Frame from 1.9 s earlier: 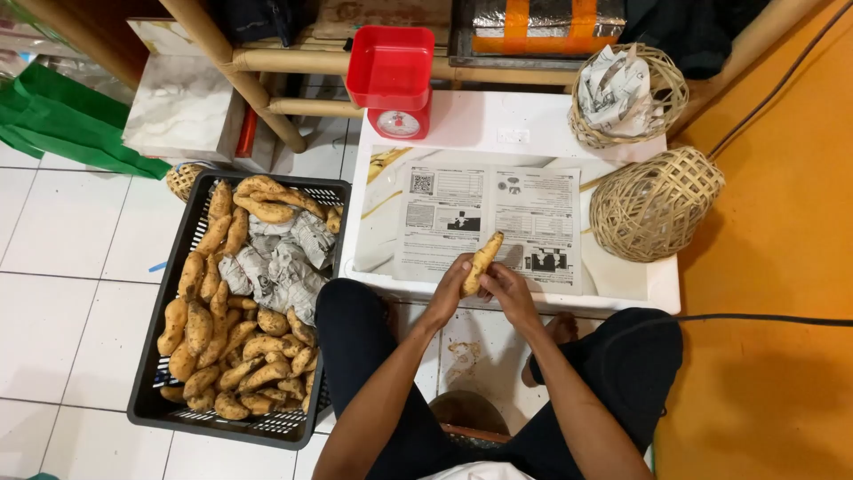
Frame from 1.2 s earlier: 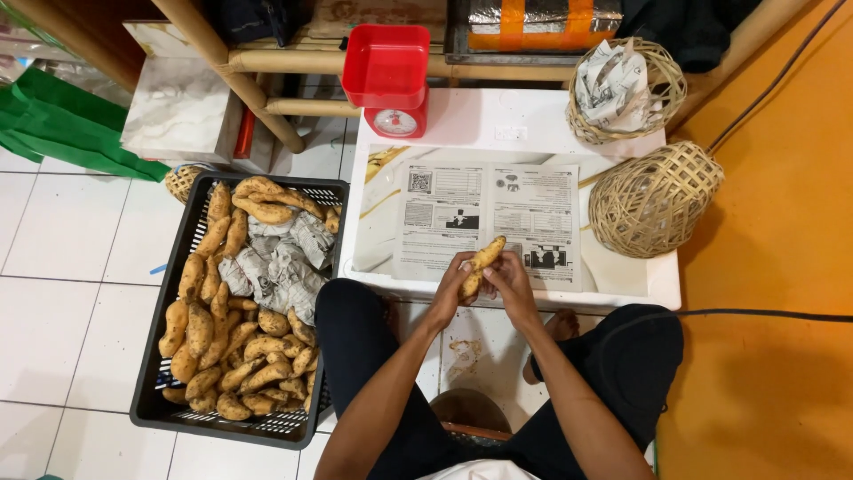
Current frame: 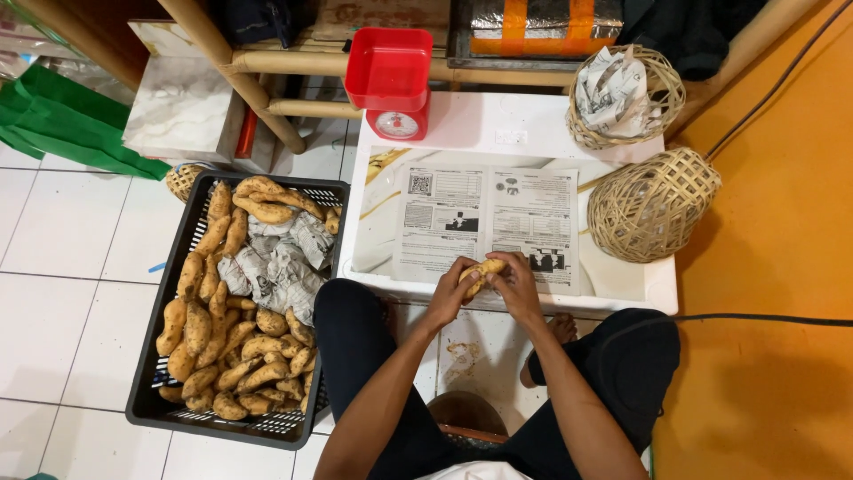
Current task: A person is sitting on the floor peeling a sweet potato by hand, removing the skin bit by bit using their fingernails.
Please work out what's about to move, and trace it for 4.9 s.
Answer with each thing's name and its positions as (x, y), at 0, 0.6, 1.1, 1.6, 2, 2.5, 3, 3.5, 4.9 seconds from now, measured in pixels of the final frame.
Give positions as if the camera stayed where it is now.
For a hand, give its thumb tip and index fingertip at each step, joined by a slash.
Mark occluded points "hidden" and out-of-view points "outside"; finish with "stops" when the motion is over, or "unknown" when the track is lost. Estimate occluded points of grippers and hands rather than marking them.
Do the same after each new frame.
yellow sweet potato: (482, 272) (478, 272) (475, 271) (477, 272) (483, 274) (481, 273) (459, 268) (455, 273) (461, 263)
left hand: (477, 273)/(481, 271) (467, 262)/(477, 268) (483, 275)/(480, 272) (469, 268)/(476, 271) (480, 277)/(479, 273) (487, 286)/(475, 267) (456, 256)/(454, 246) (439, 248)/(439, 237) (461, 273)/(451, 232)
right hand: (485, 276)/(486, 257) (487, 267)/(485, 255) (490, 268)/(486, 255) (501, 259)/(489, 250) (486, 270)/(488, 265) (509, 258)/(496, 262) (481, 275)/(470, 266) (458, 292)/(458, 282) (466, 289)/(471, 268)

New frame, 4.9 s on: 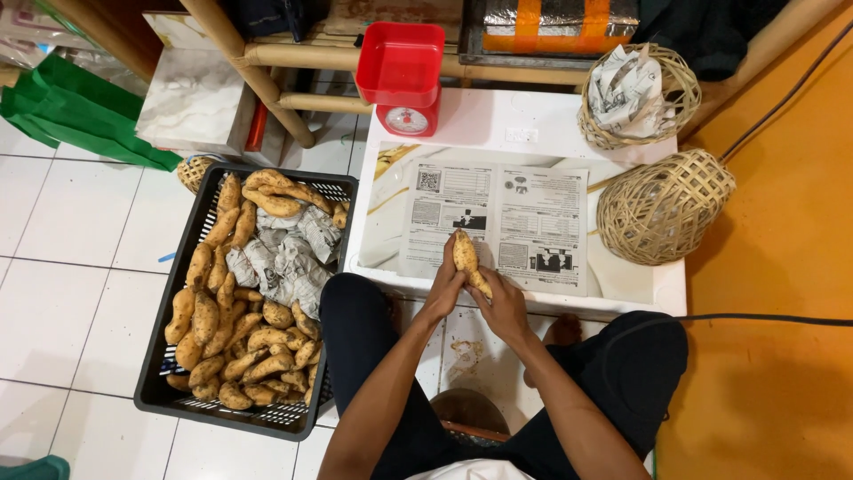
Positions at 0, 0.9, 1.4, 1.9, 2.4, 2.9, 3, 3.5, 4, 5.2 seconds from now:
yellow sweet potato: (468, 263) (466, 264) (467, 265) (461, 272) (464, 275) (462, 276) (461, 276) (459, 270) (467, 267) (473, 280)
left hand: (468, 273)/(458, 232) (480, 268)/(459, 235) (451, 248)/(459, 236) (448, 245)/(462, 250) (452, 247)/(464, 252) (464, 255)/(461, 255) (457, 251)/(460, 256) (439, 246)/(459, 250) (480, 269)/(463, 246) (470, 266)/(481, 256)
right hand: (472, 289)/(477, 268) (471, 290)/(475, 272) (469, 288)/(471, 272) (468, 297)/(470, 275) (468, 299)/(471, 279) (469, 297)/(473, 285) (466, 298)/(471, 282) (468, 282)/(467, 286) (473, 284)/(478, 282) (484, 279)/(473, 289)

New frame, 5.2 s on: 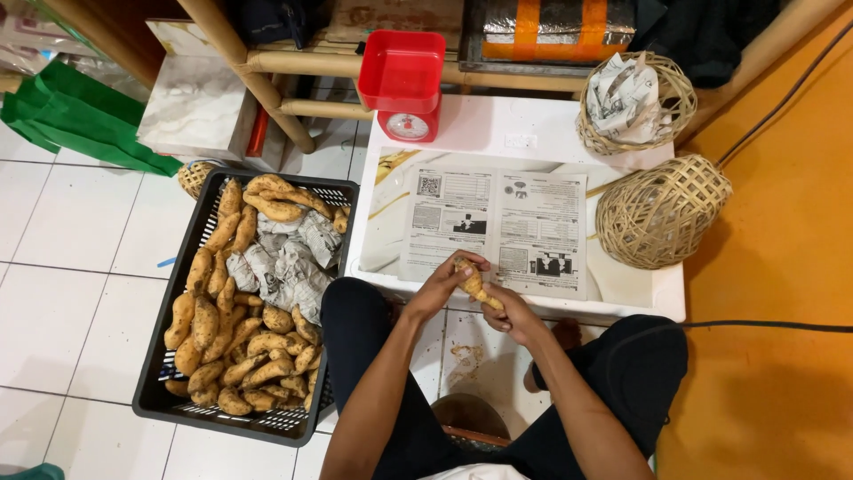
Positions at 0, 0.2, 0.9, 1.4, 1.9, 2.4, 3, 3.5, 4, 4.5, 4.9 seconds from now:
left hand: (472, 269)/(483, 259) (470, 279)/(490, 267) (458, 256)/(469, 276) (453, 250)/(478, 253) (448, 246)/(458, 272) (460, 259)/(477, 265) (459, 252)/(472, 271) (465, 260)/(484, 261) (457, 256)/(473, 269) (460, 253)/(474, 266) (455, 254)/(485, 256)
right hand: (485, 283)/(474, 293) (488, 290)/(472, 302) (480, 287)/(469, 293) (486, 281)/(484, 274) (472, 290)/(457, 286) (490, 280)/(468, 294) stops

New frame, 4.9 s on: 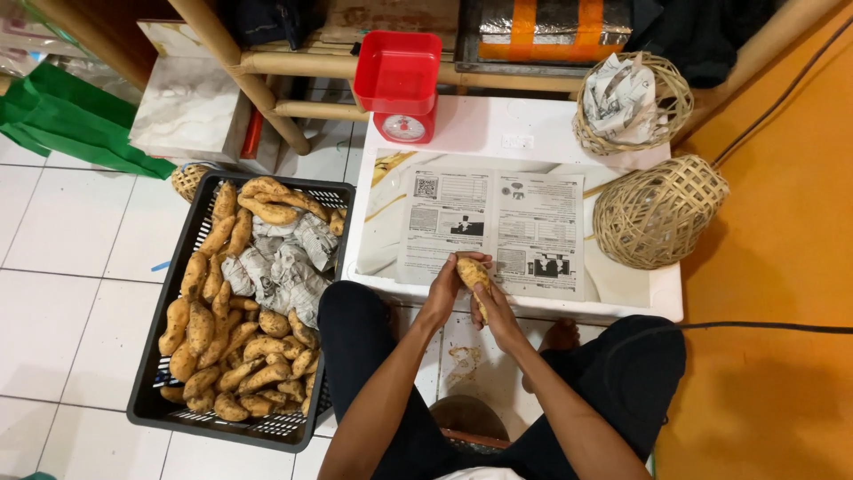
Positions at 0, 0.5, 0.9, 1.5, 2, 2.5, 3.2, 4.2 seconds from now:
left hand: (451, 255)/(480, 256) (444, 253)/(478, 259) (459, 257)/(482, 250) (474, 263)/(482, 250) (490, 280)/(488, 255) (449, 254)/(457, 244) (473, 273)/(467, 247) (469, 267)/(480, 252)
right hand: (479, 280)/(469, 291) (477, 282)/(469, 293) (481, 280)/(471, 293) (493, 276)/(468, 292) (499, 273)/(477, 304) (471, 285)/(467, 279) (484, 275)/(477, 303) (492, 275)/(490, 312)

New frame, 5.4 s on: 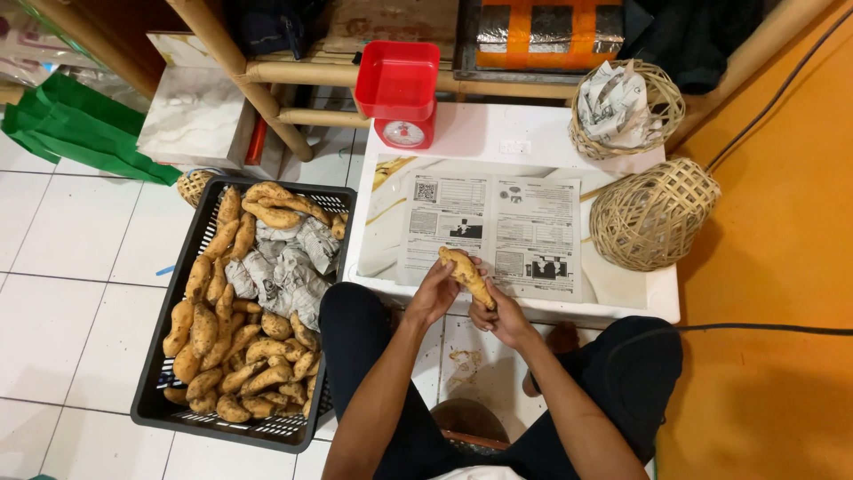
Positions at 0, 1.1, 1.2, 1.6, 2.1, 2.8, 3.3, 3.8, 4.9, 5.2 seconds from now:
left hand: (452, 262)/(464, 252) (468, 263)/(480, 250) (470, 265)/(480, 250) (493, 285)/(487, 261) (479, 273)/(486, 262) (480, 279)/(479, 256) (451, 256)/(464, 247) (449, 257)/(464, 243) (478, 274)/(469, 258) (449, 261)/(462, 262)
right hand: (492, 275)/(485, 307) (493, 276)/(476, 293) (491, 274)/(478, 288) (479, 291)/(484, 275) (487, 277)/(482, 315) (484, 280)/(480, 302) (474, 285)/(471, 274) (483, 281)/(474, 272) (463, 297)/(472, 285) (463, 296)/(469, 285)

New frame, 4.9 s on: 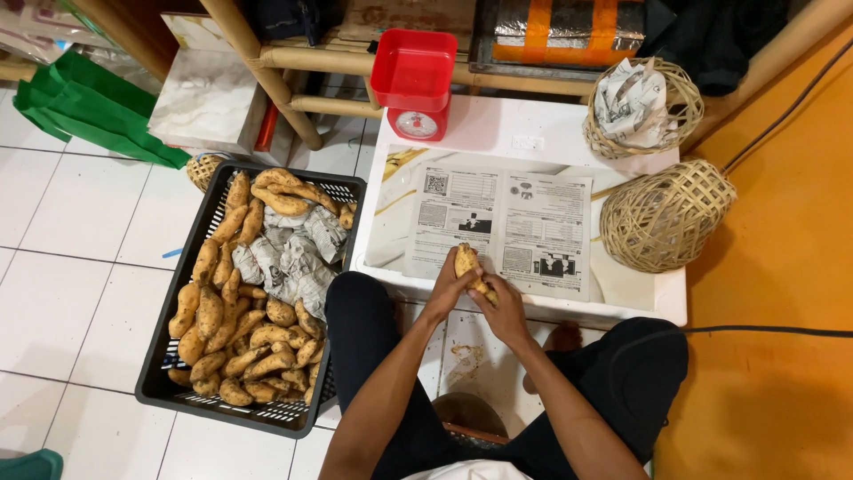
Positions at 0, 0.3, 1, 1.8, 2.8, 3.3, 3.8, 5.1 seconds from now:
left hand: (486, 270)/(477, 254) (458, 255)/(470, 258) (475, 267)/(465, 238) (475, 261)/(471, 246) (450, 254)/(456, 246) (463, 258)/(465, 247) (467, 259)/(468, 246) (486, 274)/(470, 248)
right hand: (469, 292)/(478, 281) (469, 291)/(475, 281) (482, 284)/(472, 285) (473, 292)/(476, 286) (491, 284)/(477, 274) (484, 283)/(478, 288) stops

